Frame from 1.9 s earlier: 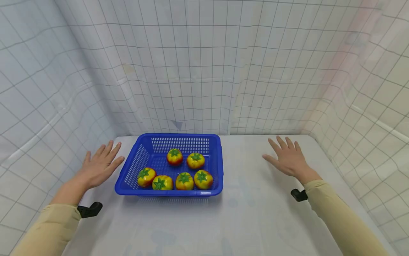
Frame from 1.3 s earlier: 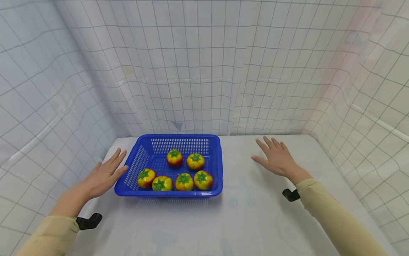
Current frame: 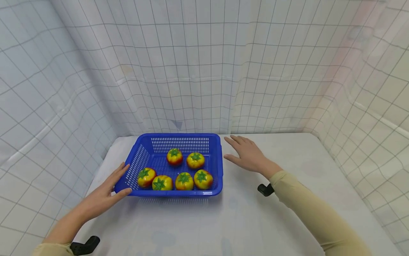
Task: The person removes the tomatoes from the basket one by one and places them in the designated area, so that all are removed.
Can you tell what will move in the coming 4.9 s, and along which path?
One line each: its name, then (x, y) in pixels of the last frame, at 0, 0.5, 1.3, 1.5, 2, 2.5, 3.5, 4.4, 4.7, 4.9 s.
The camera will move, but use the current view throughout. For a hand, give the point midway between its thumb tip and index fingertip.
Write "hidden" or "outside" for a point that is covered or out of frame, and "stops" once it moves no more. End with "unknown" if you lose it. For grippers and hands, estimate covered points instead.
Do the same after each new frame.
left hand: (124, 176) (125, 180) (124, 191) stops
right hand: (219, 147) (204, 146) (195, 145) (192, 145) (187, 151) (187, 154) (190, 159) (189, 161) (187, 163) (187, 163)

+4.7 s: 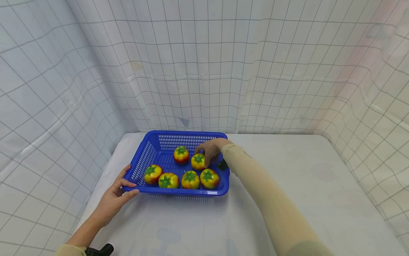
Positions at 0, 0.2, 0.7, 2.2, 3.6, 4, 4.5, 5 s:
yellow-red tomato: (199, 161) (199, 162) (199, 155) (246, 142) (262, 159) (263, 162) stops
right hand: (194, 161) (193, 162) (193, 154) (240, 142) (256, 158) (257, 161) stops

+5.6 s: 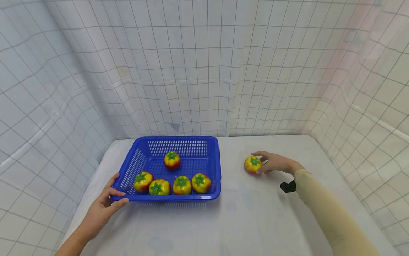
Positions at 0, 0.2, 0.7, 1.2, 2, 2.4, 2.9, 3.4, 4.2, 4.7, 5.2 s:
right hand: (248, 163) (248, 163) (255, 156) (249, 144) (201, 141) (183, 149) (172, 154) (168, 157) (165, 158) (167, 160) (165, 162)

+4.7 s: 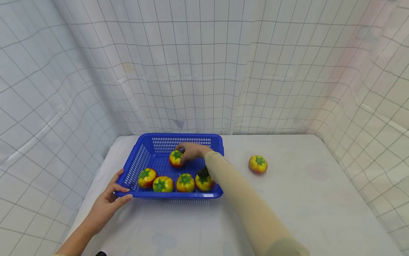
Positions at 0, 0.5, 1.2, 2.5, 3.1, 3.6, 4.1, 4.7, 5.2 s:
yellow-red tomato: (177, 159) (177, 160) (178, 158) (206, 144) (236, 142) (258, 144) (274, 148) (281, 156) (283, 162)
right hand: (171, 158) (169, 159) (170, 158) (200, 143) (229, 141) (252, 143) (267, 147) (275, 155) (276, 161)

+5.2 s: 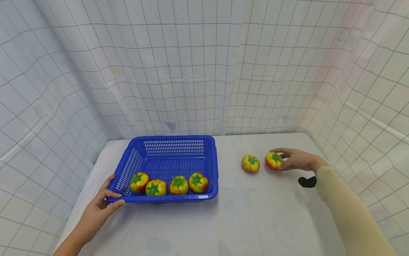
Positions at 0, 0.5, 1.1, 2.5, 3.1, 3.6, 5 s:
right hand: (268, 160) (267, 162) (266, 162) (272, 157) (271, 146) (256, 143) (188, 159)

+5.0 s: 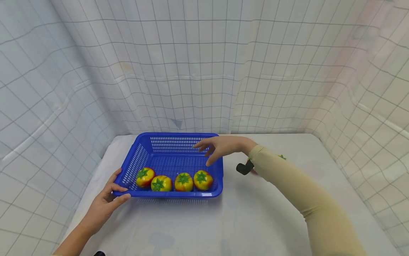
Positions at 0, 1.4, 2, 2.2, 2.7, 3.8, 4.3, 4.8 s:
yellow-red tomato: (203, 181) (203, 181) (203, 181) (203, 181) (202, 181) (201, 162) (211, 154) (225, 151)
right hand: (193, 156) (193, 178) (194, 180) (194, 181) (194, 181) (194, 161) (203, 153) (218, 149)

